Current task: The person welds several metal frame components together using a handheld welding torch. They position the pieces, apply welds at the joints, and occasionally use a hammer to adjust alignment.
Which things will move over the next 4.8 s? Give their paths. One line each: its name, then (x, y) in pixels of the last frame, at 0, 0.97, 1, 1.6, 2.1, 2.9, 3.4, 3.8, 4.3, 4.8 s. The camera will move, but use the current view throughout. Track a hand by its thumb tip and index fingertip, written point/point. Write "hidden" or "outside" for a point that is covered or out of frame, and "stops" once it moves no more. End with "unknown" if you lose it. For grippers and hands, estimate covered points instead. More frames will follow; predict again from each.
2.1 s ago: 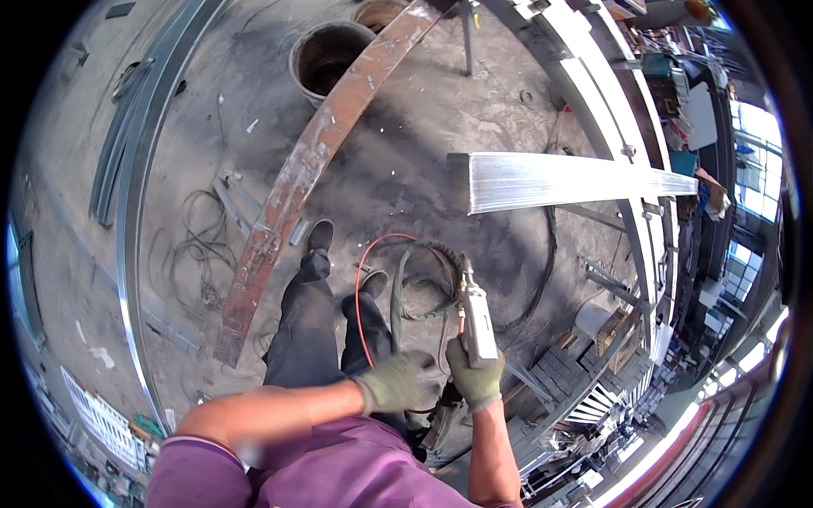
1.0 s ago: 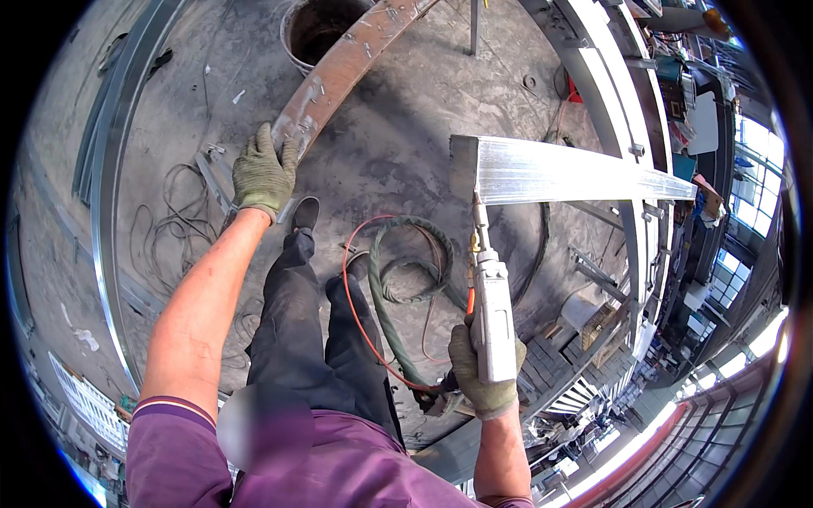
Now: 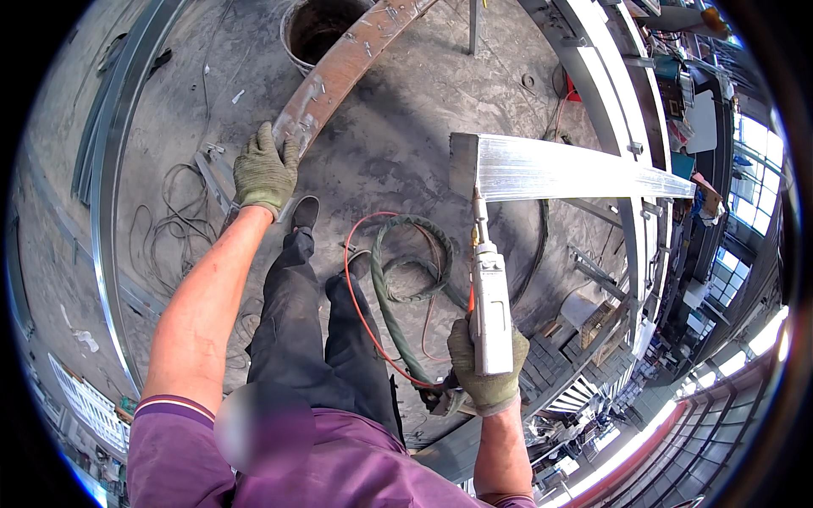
silver handheld welding torch with hose: (490, 305) (494, 307) (493, 308) (482, 313) (495, 314) (490, 311) (490, 308) (493, 307) (525, 305) (399, 208)
right hand: (459, 329)/(467, 318) (462, 330)/(469, 322) (463, 330)/(470, 324) (451, 339)/(463, 331) (455, 331)/(468, 322) (450, 330)/(463, 324) (454, 331)/(467, 320) (461, 329)/(470, 320) (477, 340)/(479, 321) (371, 240)/(376, 233)

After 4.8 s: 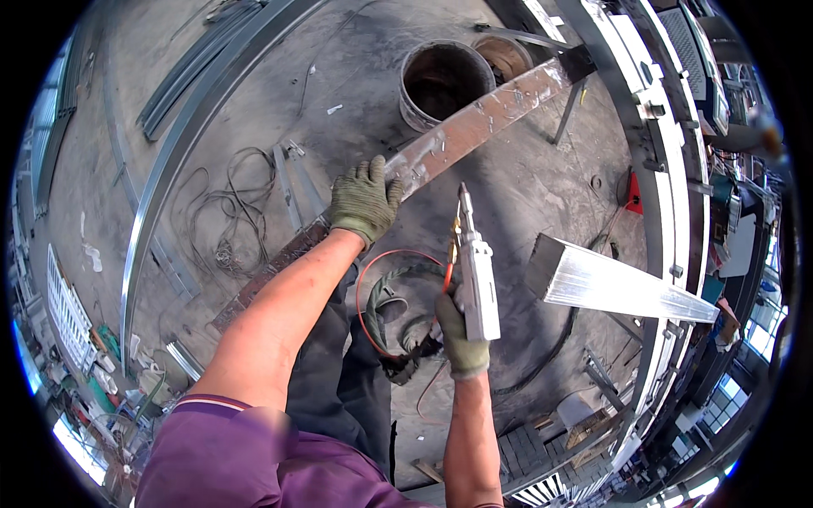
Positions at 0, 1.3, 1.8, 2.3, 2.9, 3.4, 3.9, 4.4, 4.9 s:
silver handheld welding torch with hose: (476, 279) (455, 246) (468, 246) (456, 232) (458, 236) (490, 287) (511, 300) (526, 375) outside
right hand: (442, 299)/(448, 295) (423, 273)/(440, 262) (428, 266)/(441, 259) (422, 257)/(441, 249) (426, 260)/(444, 254) (453, 314)/(454, 312) (489, 340)/(474, 324) (472, 383)/(472, 376) outside

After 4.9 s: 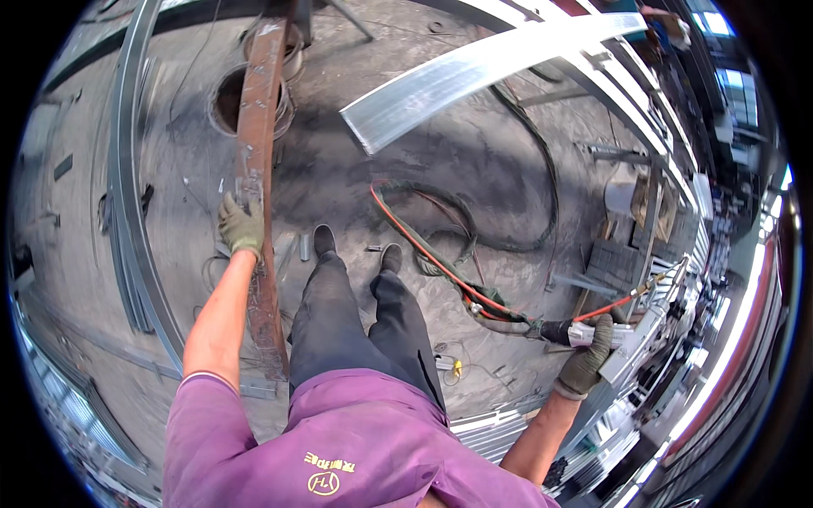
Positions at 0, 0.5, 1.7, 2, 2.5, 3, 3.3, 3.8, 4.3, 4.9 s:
silver handheld welding torch with hose: (631, 340) (492, 253) (553, 157) (339, 100) (276, 216) (307, 206) (306, 204) (304, 203) (307, 206) (287, 214)
left hand: (257, 200)/(233, 194) (445, 311)/(447, 289) (531, 327)/(529, 309) (458, 257)/(449, 239) (349, 266)/(343, 247) (355, 256)/(343, 247) (351, 250)/(339, 244) (351, 246)/(340, 243) (352, 251)/(339, 248) (326, 246)/(330, 223)
right hand: (607, 319)/(612, 309) (452, 286)/(468, 265) (435, 354)/(426, 347) (470, 284)/(476, 279) (303, 271)/(300, 218) (299, 242)/(306, 228) (297, 236)/(308, 224) (296, 237)/(309, 227) (296, 239)/(308, 229) (304, 254)/(304, 203)

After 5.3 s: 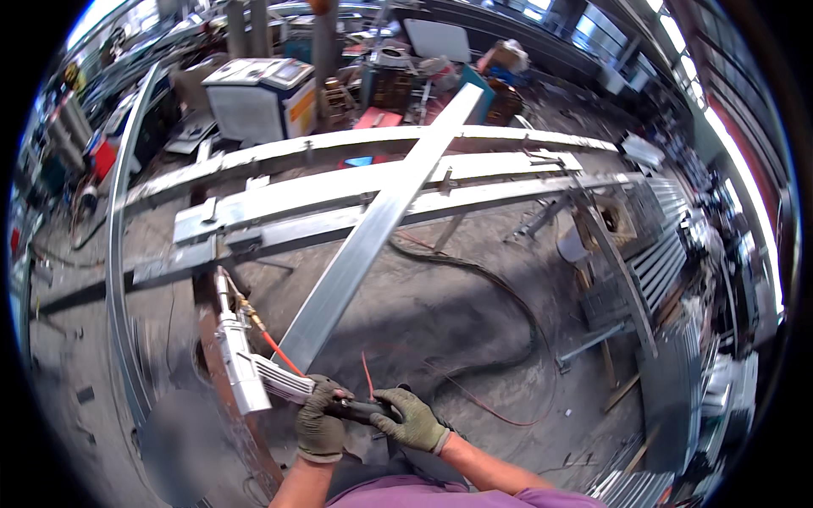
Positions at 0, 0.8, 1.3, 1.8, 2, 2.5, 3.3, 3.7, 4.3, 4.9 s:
silver handheld welding torch with hose: (239, 358) (313, 160) (329, 175) (326, 178) (326, 174) (330, 188) (372, 209) (393, 227) (389, 238) (391, 238)
thin dark metal rod: (546, 163) (546, 163) (546, 163) (546, 163) (546, 163) (526, 164) (425, 58) (350, 139) (350, 153) (350, 155)
left hand: (330, 388)/(326, 383) (376, 190)/(379, 196) (376, 195)/(377, 201) (365, 199)/(372, 206) (366, 198)/(373, 203) (373, 202)/(380, 206) (402, 193)/(400, 197) (416, 213)/(411, 210) (411, 216)/(406, 218) (412, 215)/(407, 219)
right hand: (374, 420)/(377, 394) (490, 298)/(491, 294) (495, 220)/(500, 221) (518, 179)/(524, 180) (526, 182)/(530, 180) (529, 173)/(531, 172) (440, 55)/(443, 61) (367, 139)/(371, 141) (366, 158)/(368, 158) (366, 159)/(367, 159)

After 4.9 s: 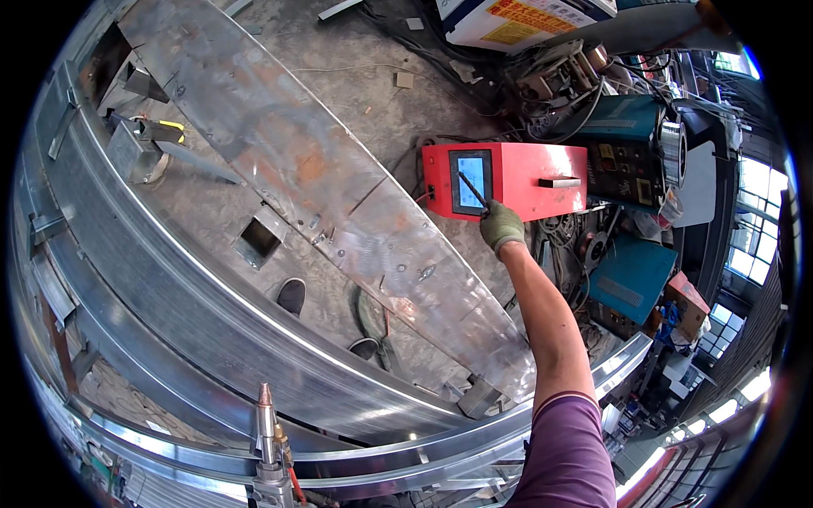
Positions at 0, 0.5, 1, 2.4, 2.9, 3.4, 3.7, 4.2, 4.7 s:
silver handheld welding torch with hose: (271, 485) (299, 495) (291, 478) (268, 437) outside outside outside outside (99, 435)
thin dark metal rod: (475, 192) (481, 198) (501, 233) (514, 446) hidden hidden hidden hidden hidden
left hand: (337, 475)/(331, 466) (344, 500)/(336, 491) (340, 500)/(333, 498) (327, 470)/(323, 461) outside/(334, 502) outside outside outside/(165, 499) (60, 335)/(68, 334)
right hand: (485, 210)/(487, 208) (499, 209)/(494, 203) (519, 245)/(521, 236) (505, 423)/(511, 422) outside outside outside outside (100, 442)/(101, 437)

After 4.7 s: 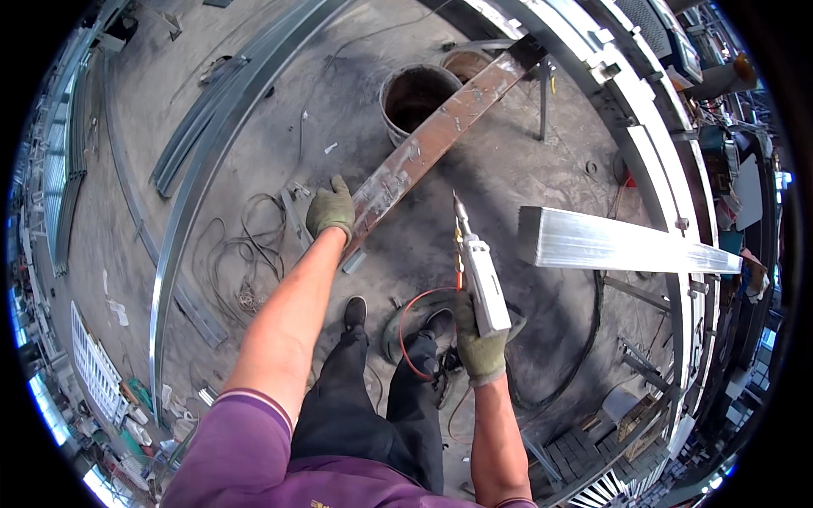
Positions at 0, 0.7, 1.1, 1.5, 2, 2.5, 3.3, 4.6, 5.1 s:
silver handheld welding torch with hose: (483, 279) (453, 243) (449, 244) (446, 242) (446, 243) (447, 247) (455, 250) (451, 235) (461, 243)
left hand: (337, 176)/(329, 193) (349, 184)/(344, 206) stops
right hand: (458, 303)/(467, 292) (430, 265)/(439, 255) (427, 266)/(438, 260) (423, 262)/(436, 259) (422, 264)/(436, 259) (424, 266)/(438, 263) (432, 272)/(441, 263) (424, 251)/(434, 247) (434, 256)/(440, 250)

